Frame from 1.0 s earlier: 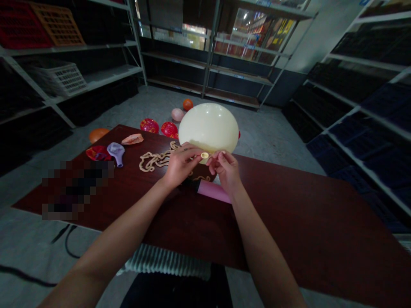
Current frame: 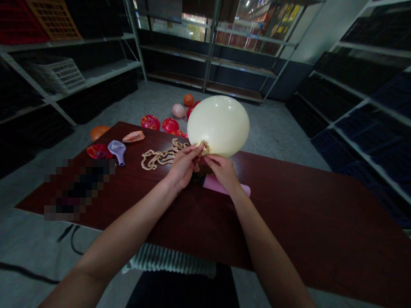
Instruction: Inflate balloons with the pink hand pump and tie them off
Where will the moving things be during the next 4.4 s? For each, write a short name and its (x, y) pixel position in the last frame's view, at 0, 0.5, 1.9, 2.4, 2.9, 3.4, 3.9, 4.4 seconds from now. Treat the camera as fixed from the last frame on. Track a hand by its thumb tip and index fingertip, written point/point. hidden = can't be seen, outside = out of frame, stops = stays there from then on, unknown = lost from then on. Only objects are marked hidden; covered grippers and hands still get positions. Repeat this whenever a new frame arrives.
cream inflated balloon: (218, 126) (225, 128) (210, 124) (206, 122) (209, 124) (213, 125) (212, 125) (217, 127)
short beige string: (205, 151) (207, 152) (217, 162) (208, 160) (215, 160) (210, 164) (212, 165) (217, 168)
left hand: (205, 145)/(203, 148) (204, 146)/(204, 148) (209, 157)/(207, 157) (198, 146)/(197, 147) (208, 160)/(208, 160) (207, 156)/(205, 157) (209, 159)/(205, 160) (214, 162)/(214, 163)
right hand: (203, 159)/(200, 158) (204, 158)/(202, 163) (219, 151)/(214, 165) (208, 160)/(205, 152) (212, 159)/(210, 154) (208, 163)/(203, 160) (211, 163)/(208, 163) (212, 161)/(209, 157)

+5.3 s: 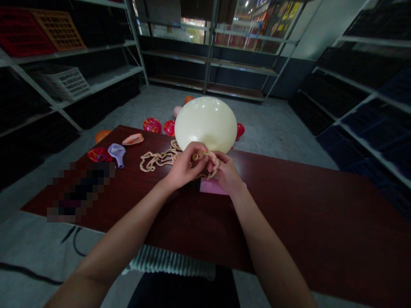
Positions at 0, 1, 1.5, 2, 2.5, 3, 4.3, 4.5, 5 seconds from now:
short beige string: (214, 163) (202, 157) (206, 154) (209, 154) (206, 155) (210, 159) stops
left hand: (206, 158)/(205, 151) (199, 146)/(200, 163) (207, 158)/(212, 151) (206, 156)/(209, 150) (203, 152)/(205, 155) (208, 161)/(204, 162) (206, 159)/(204, 155) (204, 158)/(202, 156) (202, 157)/(201, 158)

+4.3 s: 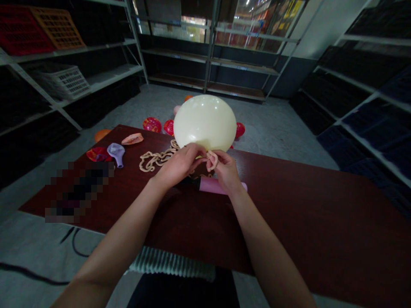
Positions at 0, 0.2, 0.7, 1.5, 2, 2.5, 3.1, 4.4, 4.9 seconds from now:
cream inflated balloon: (205, 123) (205, 123) (203, 123) (209, 126) (210, 126) (206, 128) (206, 126) (252, 97) (252, 97)
short beige string: (212, 159) (212, 160) (212, 158) (199, 155) (196, 155) (190, 157) (190, 155) hidden hidden
left hand: (206, 160)/(205, 155) (205, 158)/(202, 156) (203, 157)/(201, 158) (190, 138)/(188, 144) (193, 143)/(187, 139) (179, 138)/(172, 138) (179, 138)/(172, 138) (198, 131)/(196, 120) (158, 163)/(159, 156)
right hand: (209, 156)/(207, 155) (209, 156)/(207, 155) (209, 155)/(207, 155) (202, 159)/(202, 163) (201, 162)/(201, 165) (196, 165)/(197, 169) (198, 164)/(197, 167) (215, 153)/(208, 160) (212, 171)/(211, 164)

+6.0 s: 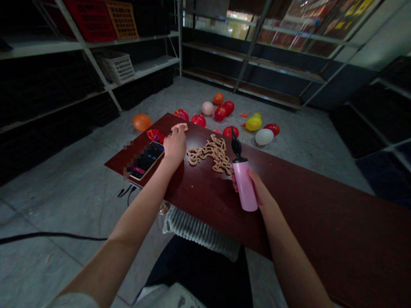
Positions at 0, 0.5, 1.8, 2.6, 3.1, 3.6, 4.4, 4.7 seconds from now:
pink hand pump: (243, 179) (248, 175) (244, 177) (235, 187) (235, 186) (236, 186) (240, 187) (240, 187)
lavender balloon: (197, 139) (229, 145) (223, 129) (213, 128) (222, 134) stops
left hand: (182, 136)/(184, 128) (229, 143)/(225, 140) (212, 136)/(215, 127) (208, 132)/(210, 129) (219, 134)/(218, 138) (225, 134)/(224, 144) (231, 140)/(233, 146) (226, 138)/(232, 141)
right hand: (247, 168)/(232, 172) (254, 164)/(237, 167) (249, 166)/(233, 169) (235, 173)/(222, 181) (236, 171)/(223, 178) (238, 170)/(224, 177) (243, 169)/(225, 177) (241, 169)/(225, 177)

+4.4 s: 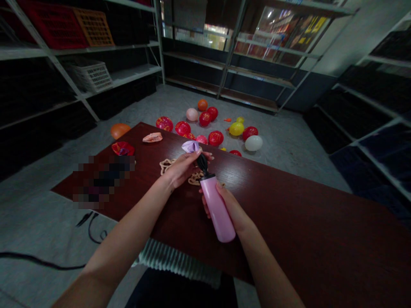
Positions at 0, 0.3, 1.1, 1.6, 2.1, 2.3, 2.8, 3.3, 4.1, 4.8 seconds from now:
pink hand pump: (216, 202) (215, 202) (200, 188) (209, 167) (216, 168) (220, 169) (220, 170) (219, 171) (207, 171) (215, 171)
lavender balloon: (191, 147) (190, 147) (166, 150) (157, 137) (144, 136) (142, 134) (131, 139) (145, 142) (156, 142) (131, 142)
left hand: (203, 150)/(207, 156) (198, 148)/(205, 151) (177, 133)/(185, 146) (165, 120)/(174, 135) (161, 129)/(169, 140) (153, 127)/(165, 140) (142, 128)/(156, 143) (162, 134)/(169, 148) (170, 131)/(178, 148) (140, 128)/(151, 143)
right hand: (216, 182)/(200, 191) (215, 182)/(201, 191) (199, 204)/(200, 180) (219, 185)/(218, 164) (230, 183)/(229, 167) (233, 183)/(233, 167) (234, 184)/(234, 167) (233, 184)/(232, 168) (215, 187)/(216, 168) (229, 185)/(229, 167)

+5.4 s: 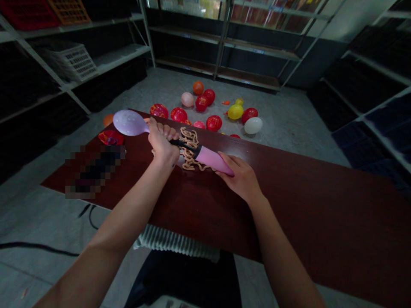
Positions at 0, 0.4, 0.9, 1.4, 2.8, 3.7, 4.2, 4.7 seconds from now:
pink hand pump: (206, 157) (205, 155) (203, 152) (210, 150) (202, 153) (210, 149) (215, 151) (206, 156)
lavender balloon: (129, 122) (145, 128) (131, 122) (108, 123) (142, 126) (103, 127) (108, 127) (140, 125)
left hand: (153, 114)/(159, 133) (167, 120)/(170, 137) (151, 117)/(159, 131) (132, 114)/(138, 127) (164, 122)/(168, 135) (121, 114)/(135, 128) (128, 116)/(143, 130) (162, 121)/(173, 139)
right hand: (218, 171)/(217, 152) (214, 170)/(214, 151) (215, 167)/(215, 149) (229, 164)/(228, 147) (212, 167)/(217, 153) (230, 162)/(233, 146) (229, 166)/(233, 149) (214, 170)/(221, 155)

